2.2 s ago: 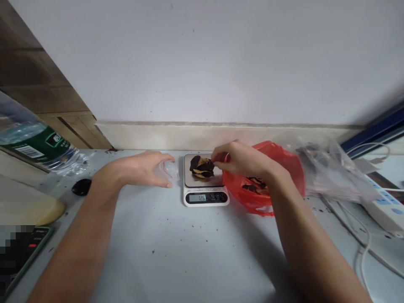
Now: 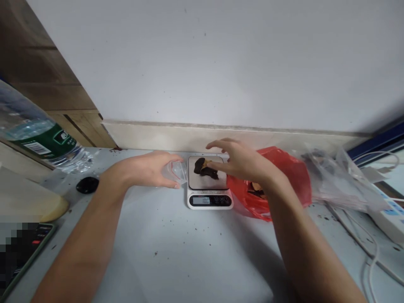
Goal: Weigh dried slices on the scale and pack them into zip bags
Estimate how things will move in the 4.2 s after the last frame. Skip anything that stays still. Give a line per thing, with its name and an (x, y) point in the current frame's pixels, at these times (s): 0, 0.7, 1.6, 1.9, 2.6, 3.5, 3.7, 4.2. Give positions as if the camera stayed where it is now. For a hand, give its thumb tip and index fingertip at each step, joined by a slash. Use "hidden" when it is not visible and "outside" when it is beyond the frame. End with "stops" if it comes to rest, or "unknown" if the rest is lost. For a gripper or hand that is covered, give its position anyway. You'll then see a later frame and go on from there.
clear zip bag: (177, 172) (178, 171) (189, 166) (187, 162) (182, 168) (198, 161) (203, 158) (207, 170)
bunch of dark dried slices: (205, 167) (208, 166) (197, 155) hidden hidden (197, 175) (202, 168) (206, 175)
small dark dried slice: hidden hidden (217, 180) (217, 180) (205, 157) hidden hidden hidden
left hand: (181, 185)/(183, 163) (184, 183)/(186, 157) (205, 177)/(200, 151) (201, 171)/(196, 146) (193, 180)/(196, 161) (201, 138)/(193, 145) (196, 140)/(195, 147) (203, 150)/(204, 161)
right hand: (208, 163)/(203, 151) (210, 171)/(200, 167) (201, 160)/(197, 148) (214, 148)/(214, 147) (205, 161)/(202, 158) (207, 145)/(223, 148) (211, 145)/(220, 140) (206, 154)/(216, 164)

